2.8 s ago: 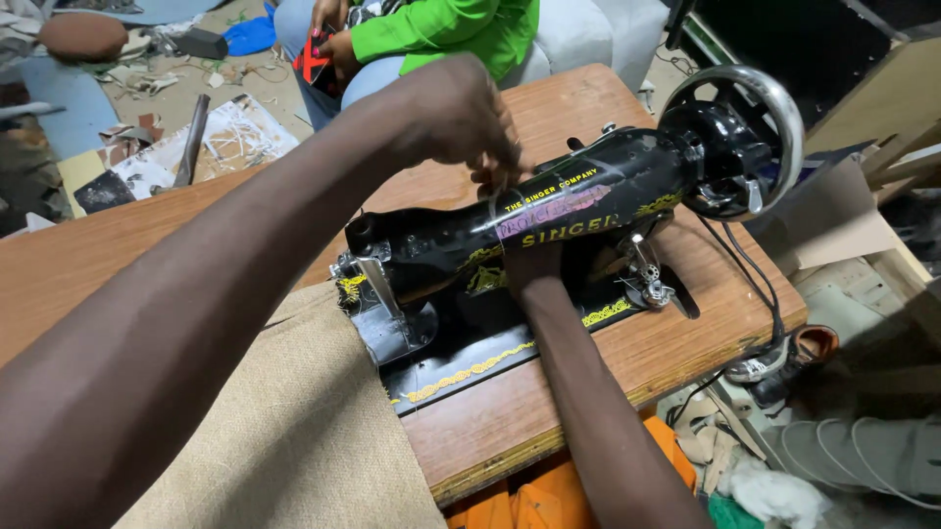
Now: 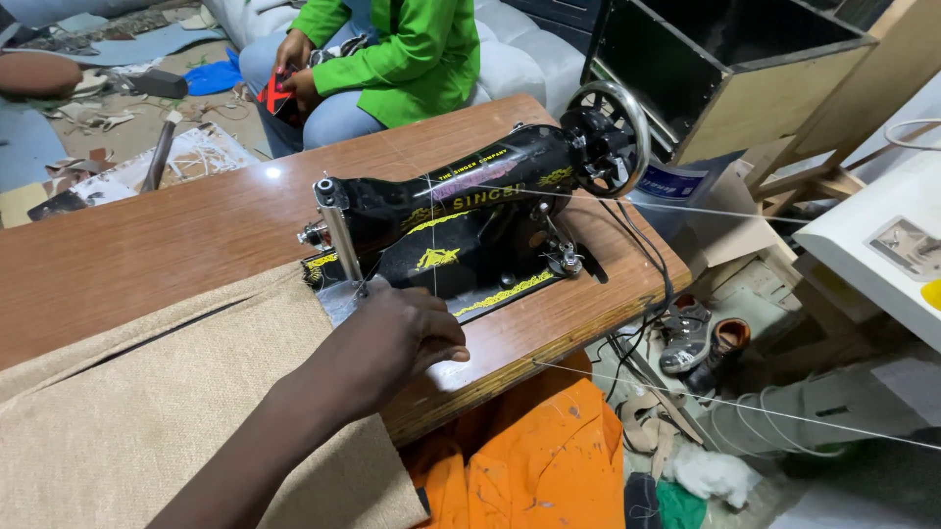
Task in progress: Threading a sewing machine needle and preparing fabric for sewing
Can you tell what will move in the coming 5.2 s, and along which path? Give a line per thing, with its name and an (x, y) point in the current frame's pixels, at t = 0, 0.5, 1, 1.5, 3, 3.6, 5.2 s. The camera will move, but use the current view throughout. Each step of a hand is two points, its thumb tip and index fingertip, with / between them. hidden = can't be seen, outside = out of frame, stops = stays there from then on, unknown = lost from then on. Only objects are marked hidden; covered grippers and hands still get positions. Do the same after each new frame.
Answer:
white sewing thread: (515, 191) (512, 186) (438, 254) (429, 266) (634, 295) (626, 303) (455, 347)
left hand: (464, 353)/(463, 358) (449, 357)/(455, 365) (467, 369)/(443, 380) (458, 368)/(452, 372) outside/(680, 490) outside/(687, 466) (536, 459)/(539, 425)

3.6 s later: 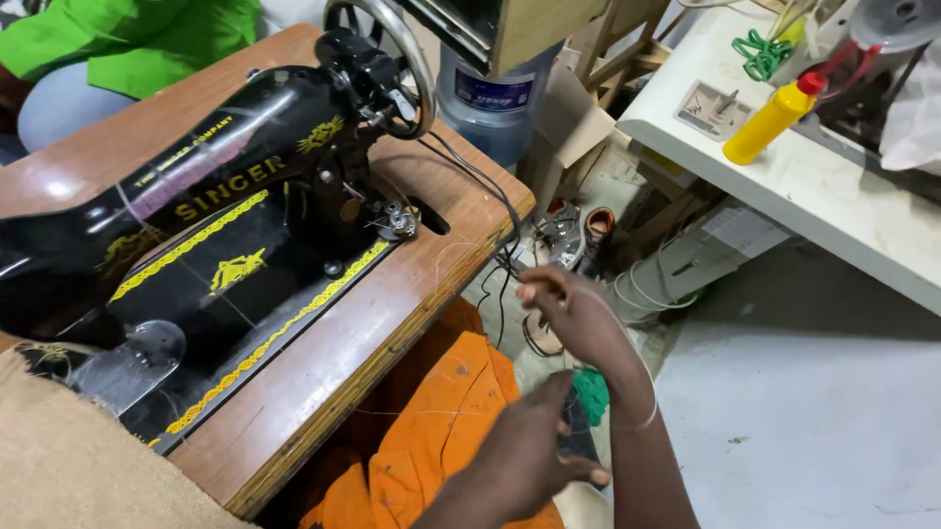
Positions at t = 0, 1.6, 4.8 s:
white sewing thread: (470, 245) (294, 362) (257, 278)
left hand: (586, 453)/(564, 386) (410, 455)/(405, 416) (412, 492)/(410, 454)
right hand: (521, 293)/(513, 287) (422, 424)/(401, 405) (241, 298)/(234, 314)

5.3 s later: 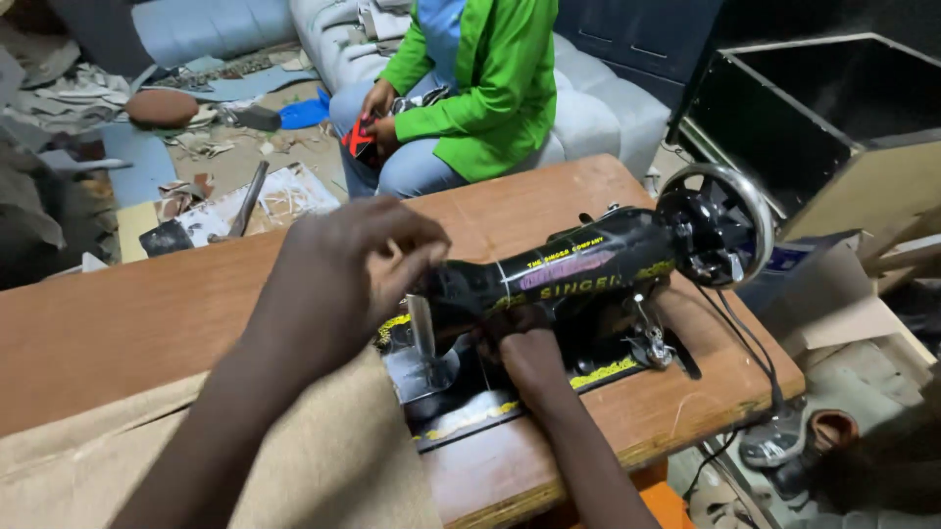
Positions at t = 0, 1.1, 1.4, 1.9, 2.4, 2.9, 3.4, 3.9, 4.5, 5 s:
white sewing thread: (501, 276) (490, 278) (482, 261) (492, 265) (491, 262) (500, 278) (487, 262) (434, 258) (349, 253) (289, 265)
left hand: (438, 241)/(434, 244) (453, 260)/(466, 244) (464, 269)/(471, 253) (467, 255)/(469, 246) (477, 240)/(468, 239) (493, 217)/(486, 212) (480, 235)/(480, 234) (413, 236)/(414, 236) (236, 232)/(236, 247) (133, 296)/(112, 316)
right hand: (497, 350)/(476, 339) (460, 256)/(451, 247) (450, 237)/(442, 237) (460, 233)/(456, 232) (472, 226)/(465, 226) (476, 307)/(495, 296) (496, 277)/(489, 226) (451, 250)/(441, 253) (467, 238)/(461, 257) (440, 255)/(443, 257)

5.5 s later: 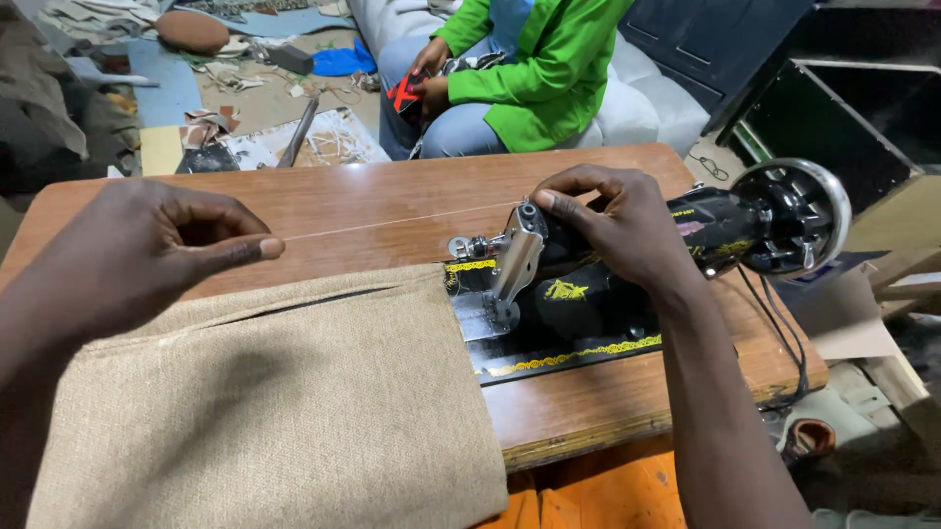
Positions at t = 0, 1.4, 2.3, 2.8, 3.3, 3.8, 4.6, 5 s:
white sewing thread: (400, 220) (468, 277) (476, 246) (475, 241) (476, 242) (477, 245) (489, 264) (487, 255)
left hand: (274, 251)/(259, 272) (473, 278)/(479, 279) (477, 241)/(479, 247) (473, 242)/(478, 246) (474, 248)/(478, 248) (476, 251)/(483, 250) (485, 268)/(488, 274) (480, 256)/(482, 252)
right hand: (538, 199)/(536, 204) (425, 411)/(409, 412) (443, 375)/(433, 371) stops

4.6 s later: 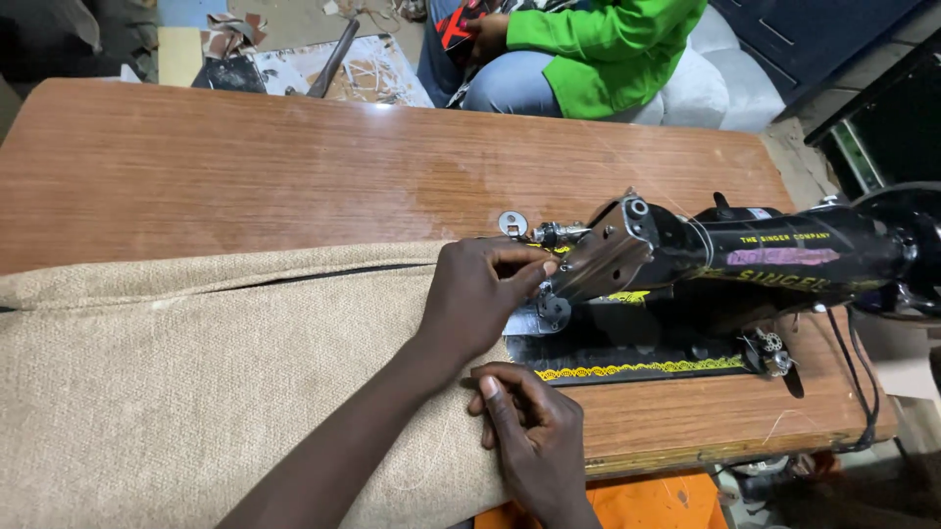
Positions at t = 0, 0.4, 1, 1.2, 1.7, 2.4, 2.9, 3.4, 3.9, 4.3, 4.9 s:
white sewing thread: (560, 263) (563, 254) (548, 218) (555, 215) (559, 210) (567, 207) (572, 205) (578, 195) (563, 210) (570, 188) (577, 383)
left hand: (556, 268)/(554, 272) (555, 253)/(556, 249) (541, 208)/(536, 216) (548, 204)/(544, 211) (556, 205)/(551, 208) (564, 204)/(559, 198) (564, 199)/(560, 203) (575, 192)/(568, 187) (572, 203)/(560, 200) (581, 167)/(570, 168) (589, 425)/(577, 429)
right hand: (489, 380)/(471, 380) (488, 383)/(474, 380) (489, 383)/(474, 380) (488, 383)/(473, 380) (487, 384)/(472, 381) (487, 384)/(472, 380) (486, 380)/(472, 377) (485, 377)/(469, 375) (499, 380)/(496, 360) (522, 382)/(512, 355) (604, 402)/(554, 390)

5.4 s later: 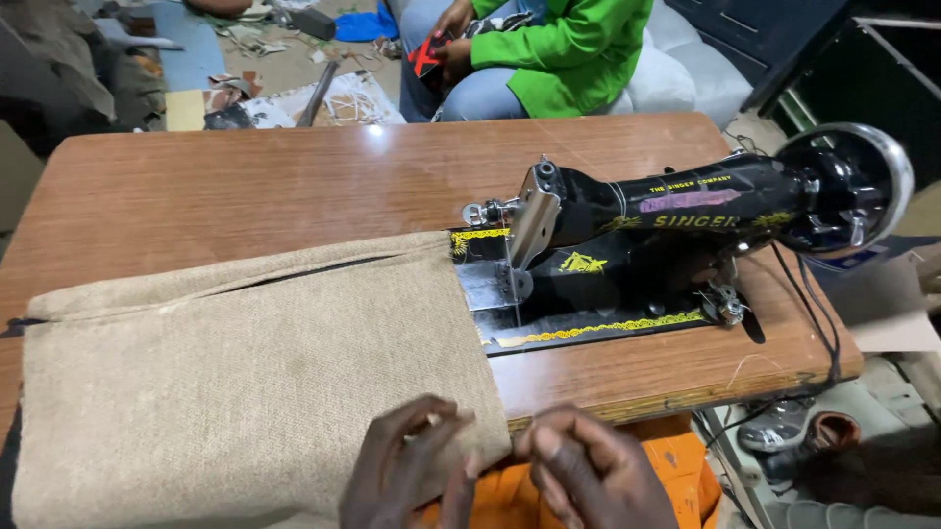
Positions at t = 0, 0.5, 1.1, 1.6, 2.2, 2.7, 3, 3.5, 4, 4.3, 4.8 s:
white sewing thread: (522, 367) (586, 481) (537, 486) (520, 447) (524, 451) (505, 421) (498, 416) (499, 441) (486, 410) (494, 430) (472, 199)
left hand: (492, 457)/(488, 422) (567, 490)/(559, 479) (497, 498)/(487, 502) (478, 481)/(502, 430) (496, 448)/(504, 450) (449, 444)/(459, 442) (483, 459)/(488, 406) (493, 448)/(504, 430) (469, 418)/(473, 414) (479, 436)/(484, 423) (468, 188)/(465, 186)
right hand: (553, 427)/(532, 448) (635, 494)/(618, 488) (603, 466)/(592, 454) (541, 469)/(536, 465) (551, 449)/(556, 459) (527, 413)/(541, 433) (512, 423)/(525, 436) (503, 420)/(518, 439) (538, 400)/(516, 379) (470, 467)/(463, 412) (560, 337)/(557, 325)

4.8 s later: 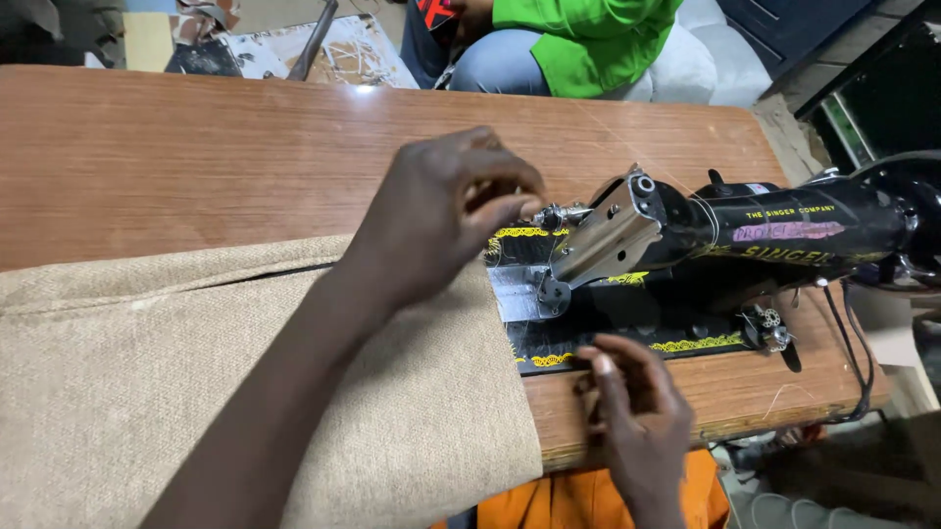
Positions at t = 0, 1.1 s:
white sewing thread: (538, 209) (558, 204)
left hand: (535, 196)/(530, 191) (552, 191)/(558, 192)
right hand: (603, 363)/(597, 346) (578, 354)/(574, 345)

